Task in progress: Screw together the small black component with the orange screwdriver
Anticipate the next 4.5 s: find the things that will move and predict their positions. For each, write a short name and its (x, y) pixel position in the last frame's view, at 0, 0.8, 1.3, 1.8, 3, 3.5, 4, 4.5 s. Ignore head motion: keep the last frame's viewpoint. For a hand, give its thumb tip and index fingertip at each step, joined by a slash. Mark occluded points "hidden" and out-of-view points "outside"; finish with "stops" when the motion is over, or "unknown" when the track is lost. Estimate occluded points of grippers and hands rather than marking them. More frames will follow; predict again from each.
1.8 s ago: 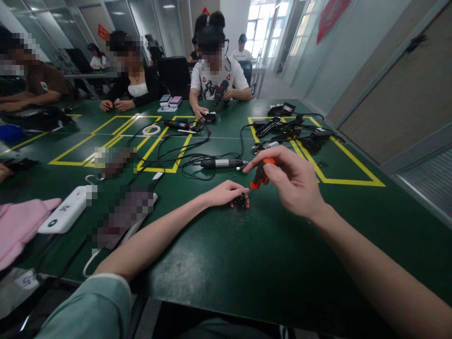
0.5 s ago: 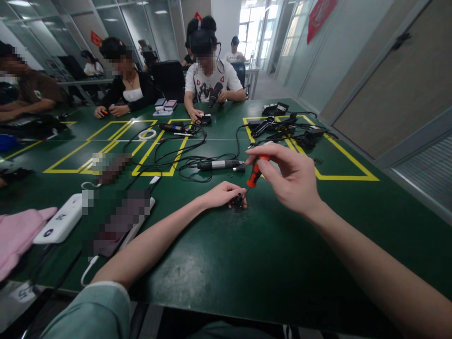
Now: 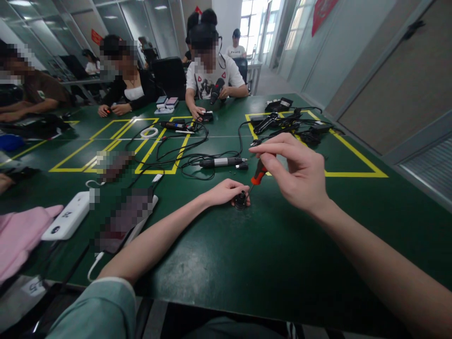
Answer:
right hand: (261, 155)/(247, 156) (260, 157)/(249, 160) (252, 161)/(248, 160) (253, 162)/(246, 158) (255, 161)/(249, 148) (250, 159)/(242, 152) (257, 158)/(243, 154) (257, 161)/(246, 155)

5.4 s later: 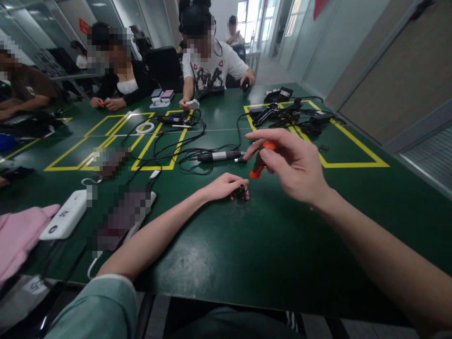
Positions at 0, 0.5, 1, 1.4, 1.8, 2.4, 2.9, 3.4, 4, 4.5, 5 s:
left hand: (254, 179)/(246, 196) (253, 180)/(246, 195) (251, 181)/(246, 195) (249, 182)/(246, 195) (252, 181)/(246, 194) (251, 183)/(245, 195) (249, 182)/(245, 195) (249, 182)/(244, 196) (251, 183)/(246, 196) (251, 182)/(246, 197) (243, 187)/(245, 197)
right hand: (257, 151)/(242, 144) (244, 169)/(243, 146) (242, 175)/(255, 176) (251, 181)/(253, 178) (252, 182)/(252, 177) (248, 184)/(246, 176) (247, 187)/(243, 177) (248, 187)/(243, 178) (246, 188)/(241, 180) (246, 188)/(239, 178) (234, 180)/(239, 183)

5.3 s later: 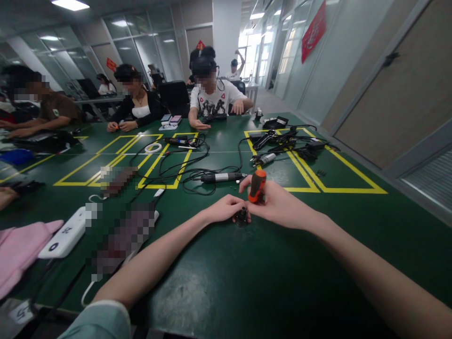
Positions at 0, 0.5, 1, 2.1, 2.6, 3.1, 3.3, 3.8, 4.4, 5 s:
orange and black screwdriver: (257, 187) (263, 186) (261, 187) (261, 188) (262, 187) (261, 186) (269, 189) (260, 186) (268, 188) (266, 189)

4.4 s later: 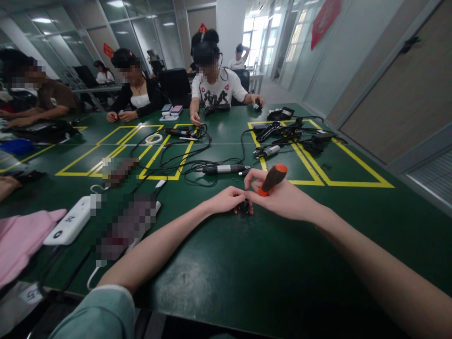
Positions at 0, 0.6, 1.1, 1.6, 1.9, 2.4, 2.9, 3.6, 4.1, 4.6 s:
orange and black screwdriver: (272, 180) (270, 180) (271, 181) (265, 178) (265, 177) (266, 178) (261, 178) (262, 181) (263, 175) (262, 176)

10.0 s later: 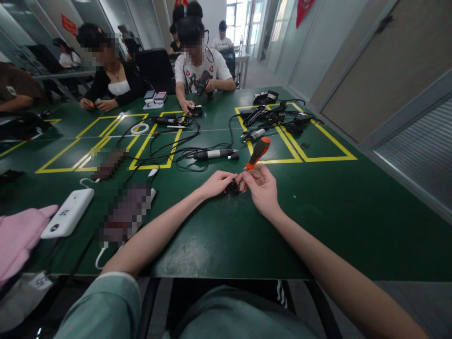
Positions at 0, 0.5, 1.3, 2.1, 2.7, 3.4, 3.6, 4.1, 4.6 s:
orange and black screwdriver: (257, 153) (255, 154) (245, 161) (251, 158) (258, 157) (252, 158) (252, 154) (252, 154) (250, 158)
left hand: (239, 176)/(234, 189) (240, 175)/(233, 189) (241, 175)/(234, 189) (241, 174)/(234, 188) (238, 175)/(235, 189) (240, 177)/(238, 187) (240, 183)/(236, 188) (231, 182)/(234, 186) (232, 181)/(236, 184)
right hand: (242, 171)/(245, 172) (240, 172)/(241, 171) (232, 179)/(238, 180) (239, 175)/(240, 175) (242, 173)/(245, 175) (238, 174)/(244, 175) (243, 172)/(240, 173) (242, 172)/(240, 174) (238, 175)/(243, 180)

